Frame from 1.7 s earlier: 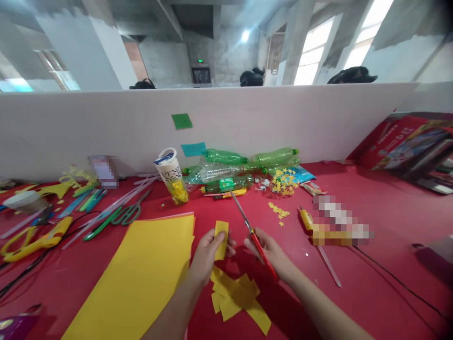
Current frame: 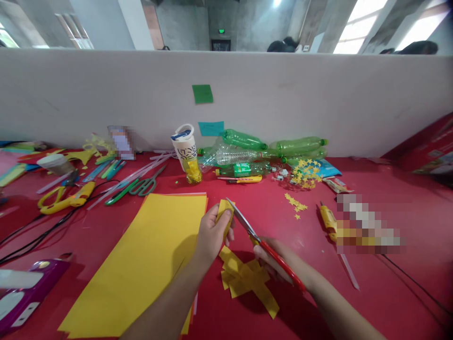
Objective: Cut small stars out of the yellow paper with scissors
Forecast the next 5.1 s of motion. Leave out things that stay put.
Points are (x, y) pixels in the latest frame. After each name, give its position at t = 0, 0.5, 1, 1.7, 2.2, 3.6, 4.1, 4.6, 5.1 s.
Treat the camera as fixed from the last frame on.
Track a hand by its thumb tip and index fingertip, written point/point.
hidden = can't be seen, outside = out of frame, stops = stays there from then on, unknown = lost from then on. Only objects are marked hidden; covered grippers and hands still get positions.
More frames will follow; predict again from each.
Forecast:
small yellow paper strip: (224, 216) (225, 216) (225, 216) (226, 220) (230, 224) (222, 218) (218, 215) (217, 215) (221, 208)
left hand: (233, 210)/(231, 216) (231, 210)/(232, 215) (231, 210)/(232, 216) (230, 207)/(233, 215) (231, 210)/(232, 220) (227, 207)/(229, 212) (226, 207)/(225, 211) (225, 210)/(225, 214) (215, 202)/(220, 204)
right hand: (253, 248)/(264, 260) (254, 247)/(265, 260) (254, 247)/(265, 260) (254, 245)/(265, 256) (255, 247)/(259, 262) (253, 243)/(263, 261) (253, 250)/(266, 261) (256, 250)/(265, 264) (264, 238)/(262, 262)

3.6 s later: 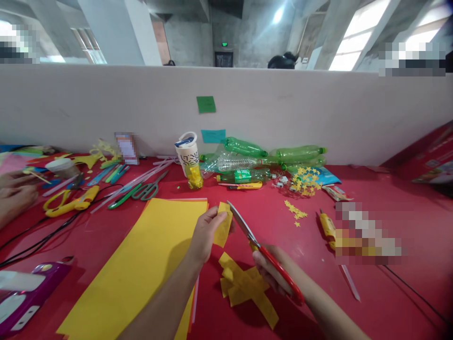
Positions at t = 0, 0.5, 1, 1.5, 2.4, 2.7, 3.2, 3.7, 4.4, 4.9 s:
small yellow paper strip: (223, 224) (219, 221) (218, 220) (222, 214) (217, 200) (214, 205) (211, 207) stops
left hand: (228, 213)/(229, 217) (227, 213)/(226, 217) (226, 216)/(225, 220) (216, 207)/(220, 210) (219, 211)/(216, 209) (226, 211)/(230, 215) (223, 212)/(227, 219) stops
right hand: (253, 250)/(262, 268) (252, 256)/(265, 268) (256, 257)/(265, 271) (263, 245)/(262, 269) (258, 244)/(260, 265) (254, 248)/(257, 267) (251, 259)/(260, 272) (252, 255)/(259, 271) (251, 259)/(262, 273) (251, 255)/(257, 272)

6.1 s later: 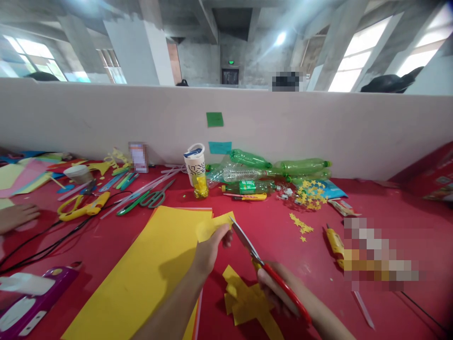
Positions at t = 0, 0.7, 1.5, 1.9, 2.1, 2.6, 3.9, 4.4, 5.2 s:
red-handled scissors: (260, 264) (257, 266) (258, 267) (258, 264) (259, 265) (260, 268) (262, 268) (267, 252) (269, 256)
small yellow paper strip: (215, 226) (219, 233) (219, 233) (215, 211) (217, 211) (217, 207) (225, 207) (231, 192) (239, 198)
left hand: (226, 224)/(231, 236) (234, 226)/(236, 241) (234, 225)/(238, 241) (223, 220)/(226, 228) (226, 221)/(228, 228) (225, 220)/(227, 226) (226, 222)/(227, 230) (232, 209)/(233, 214) (242, 212)/(238, 219)
right hand: (256, 268)/(264, 286) (254, 270)/(255, 291) (250, 268)/(257, 290) (250, 269)/(259, 288) (251, 268)/(259, 287) (253, 276)/(265, 291) (257, 272)/(267, 292) (266, 257)/(270, 278) (268, 258)/(274, 280)

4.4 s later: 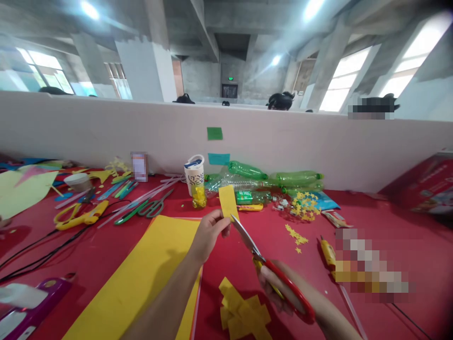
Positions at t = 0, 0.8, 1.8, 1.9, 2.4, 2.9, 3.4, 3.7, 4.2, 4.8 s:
small yellow paper strip: (229, 203) (237, 208) (243, 203) stops
left hand: (229, 219)/(230, 224) (238, 222)/(235, 229) (243, 218)/(240, 225) (243, 218)/(241, 225) (244, 218)/(241, 224) (244, 217)/(239, 224) (242, 217)/(239, 224) (243, 217)/(240, 223) (245, 216)/(243, 222) (245, 217)/(244, 222)
right hand: (261, 267)/(265, 288) (263, 268)/(270, 291) (266, 267)/(272, 290) (267, 265)/(272, 288) (268, 264)/(272, 286) (267, 263)/(273, 284) (265, 264)/(271, 283) (268, 262)/(273, 282) (266, 265)/(270, 285) (268, 263)/(274, 287)

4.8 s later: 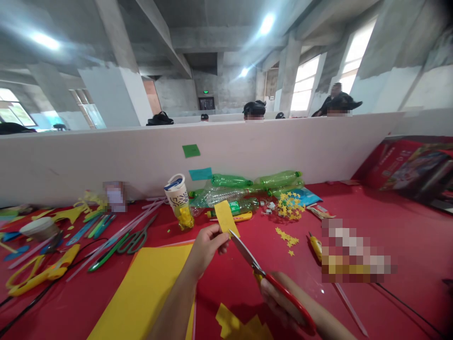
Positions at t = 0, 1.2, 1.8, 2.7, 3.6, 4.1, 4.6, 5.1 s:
small yellow paper strip: (226, 218) (224, 218) (224, 217) (234, 219) (244, 225) stops

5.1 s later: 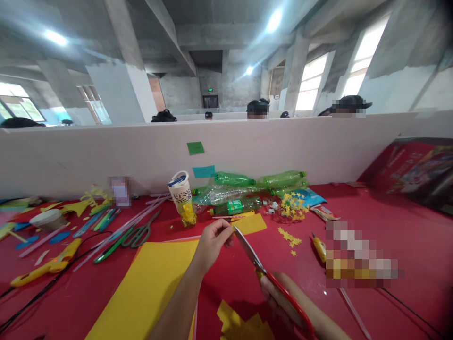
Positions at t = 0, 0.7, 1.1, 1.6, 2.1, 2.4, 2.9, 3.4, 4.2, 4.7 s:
small yellow paper strip: (249, 225) (241, 215) (240, 216) (240, 215) (242, 214) (247, 232) (246, 236) (246, 238) (245, 241) (240, 243)

